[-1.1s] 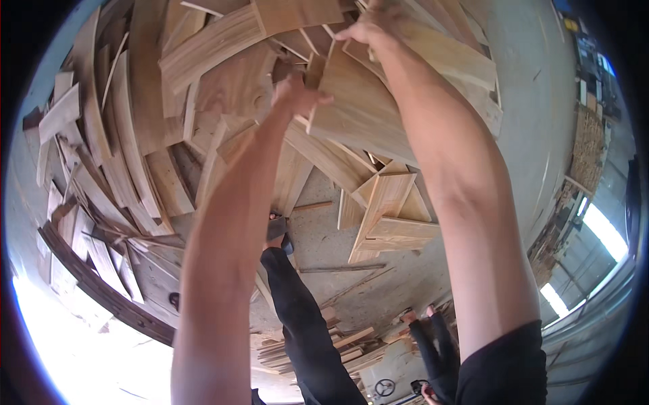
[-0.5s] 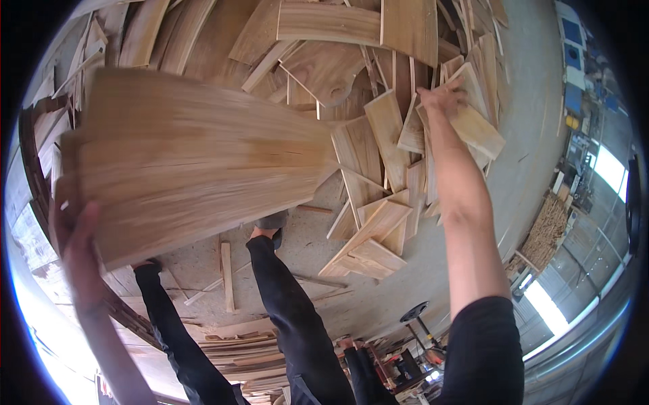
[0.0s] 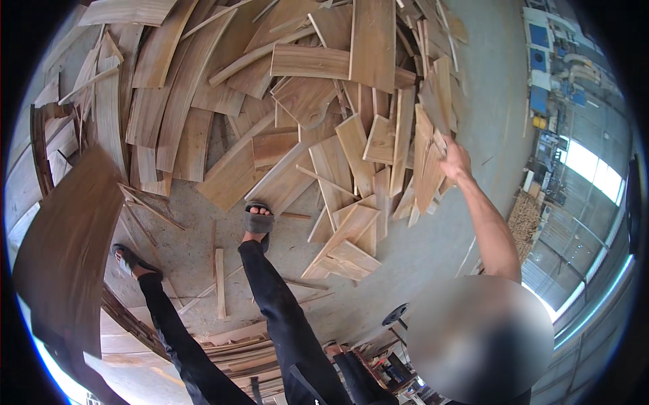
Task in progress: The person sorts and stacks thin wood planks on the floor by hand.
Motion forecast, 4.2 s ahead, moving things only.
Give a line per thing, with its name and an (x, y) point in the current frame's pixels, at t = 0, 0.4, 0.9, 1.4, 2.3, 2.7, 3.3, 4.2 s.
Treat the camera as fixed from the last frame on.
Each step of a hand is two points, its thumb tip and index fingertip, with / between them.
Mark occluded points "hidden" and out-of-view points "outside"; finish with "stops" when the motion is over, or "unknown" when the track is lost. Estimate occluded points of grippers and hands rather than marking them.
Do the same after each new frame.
bunch of wide wood planks: (67, 248) (88, 252) (77, 261) (71, 254) (59, 265) (55, 273) (55, 278) (58, 278)
bunch of long pale wood planks: (430, 152) (402, 167) (368, 177) (386, 208) (214, 180) (156, 197) hidden (28, 186)
left hand: (70, 326)/(53, 320) (86, 306)/(75, 303) (82, 310)/(60, 307) (80, 295)/(68, 293) (68, 297)/(61, 292) (69, 302)/(62, 297) (75, 306)/(65, 297) (75, 314)/(65, 303)
right hand: (444, 159)/(451, 137) (397, 159)/(394, 131) (373, 127)/(388, 120) (411, 172)/(411, 165) (357, 232)/(367, 231) (195, 197)/(208, 148) unknown

